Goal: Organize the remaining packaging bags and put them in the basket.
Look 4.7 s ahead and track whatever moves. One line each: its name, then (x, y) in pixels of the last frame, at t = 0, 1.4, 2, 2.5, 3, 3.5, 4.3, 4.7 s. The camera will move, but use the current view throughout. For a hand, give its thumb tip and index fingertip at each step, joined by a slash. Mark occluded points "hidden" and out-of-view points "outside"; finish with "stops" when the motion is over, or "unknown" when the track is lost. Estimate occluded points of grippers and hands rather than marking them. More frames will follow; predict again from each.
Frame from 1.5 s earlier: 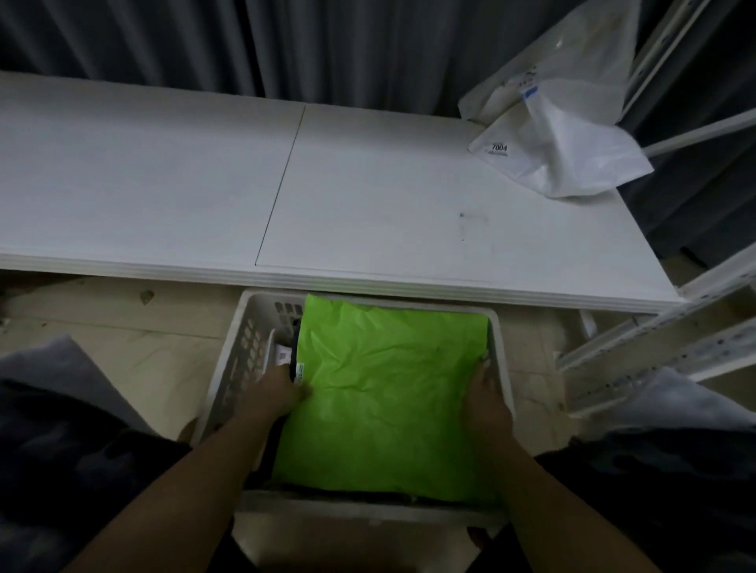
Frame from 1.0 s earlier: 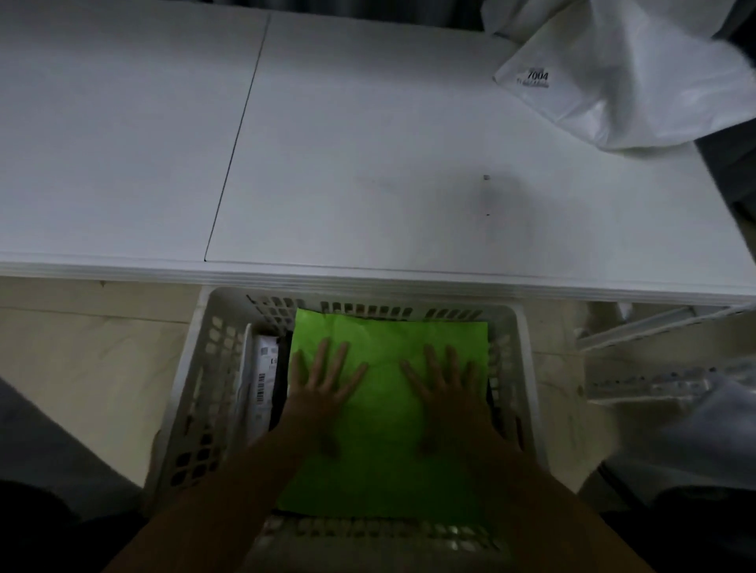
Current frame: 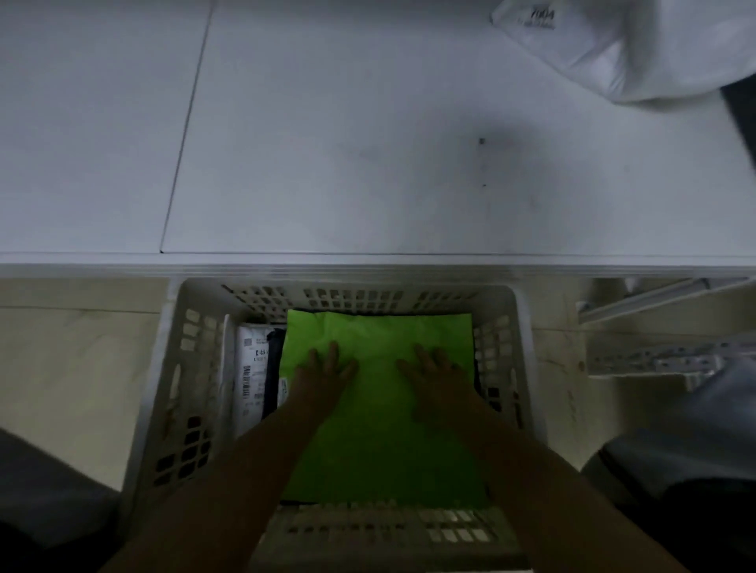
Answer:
green mailer bag: (382, 408) hidden hidden (375, 339) stops
white printed mailer bag: (632, 30) outside outside outside outside outside (327, 203) (330, 180)
left hand: (331, 395)/(350, 356) outside outside unknown
right hand: (415, 417)/(401, 358) (734, 10)/outside outside unknown

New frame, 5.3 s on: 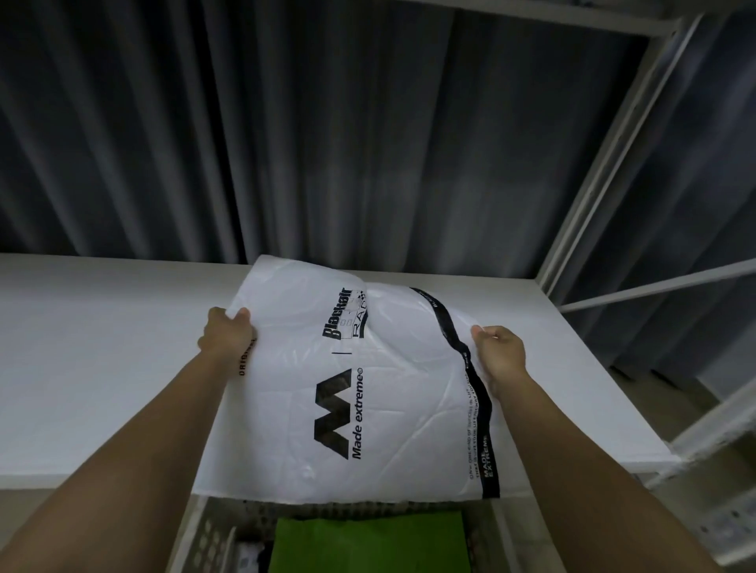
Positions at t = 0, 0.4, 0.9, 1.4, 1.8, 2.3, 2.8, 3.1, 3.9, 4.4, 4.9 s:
white printed mailer bag: (360, 388) (362, 387) (366, 399) (357, 400) (354, 399) (356, 399) (363, 252) (363, 343) (363, 320) (365, 355) (356, 399)
left hand: (241, 308)/(228, 319) (236, 314)/(219, 323) (357, 362)/(343, 322) (360, 375)/(340, 336) (358, 381)/(339, 344) (287, 328)/(231, 328) (259, 239)/(191, 209) (275, 369)/(238, 321) (310, 374)/(308, 331) (249, 444)/(282, 418) (312, 505)/(274, 454)
right hand: (475, 326)/(473, 334) (490, 333)/(490, 340) (480, 343)/(490, 346) (367, 386)/(367, 342) (362, 388)/(373, 349) (430, 325)/(462, 324) (483, 239)/(513, 210) (448, 377)/(455, 348) (409, 401)/(392, 382) (452, 437)/(429, 412) (419, 478)/(459, 477)

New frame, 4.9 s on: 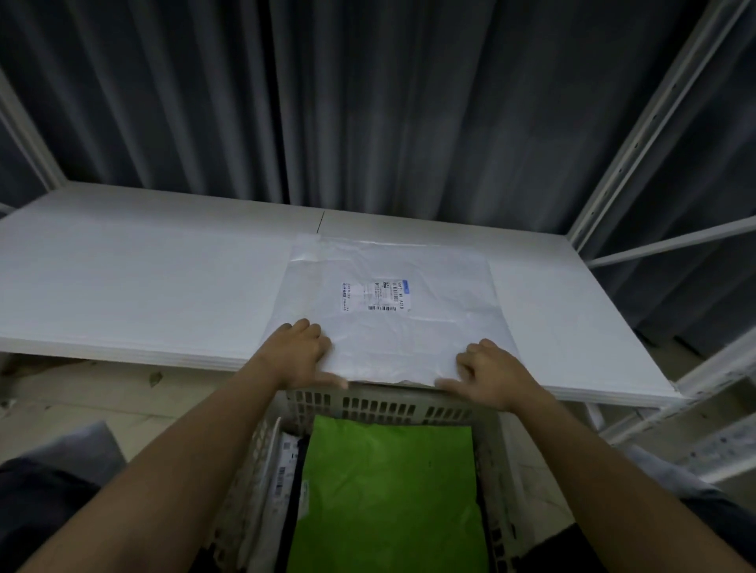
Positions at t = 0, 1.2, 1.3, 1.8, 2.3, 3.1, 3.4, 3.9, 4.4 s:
white printed mailer bag: (390, 311) (390, 308) (391, 309) (391, 308) (391, 311) (384, 330) (388, 345) (384, 460) (379, 499)
left hand: (352, 381)/(319, 351) (386, 318)/(365, 284) (386, 318)/(365, 286) (384, 318)/(364, 287) (360, 337)/(346, 306) (375, 301)/(355, 269) (332, 306)/(287, 285) (291, 404)/(264, 368) (290, 476)/(276, 419)
right hand: (439, 379)/(473, 381) (384, 322)/(404, 288) (384, 322)/(404, 289) (412, 334)/(430, 307) (427, 341)/(443, 316) (428, 287)/(448, 271) (454, 314)/(479, 300) (477, 425)/(504, 396) (463, 498)/(477, 458)

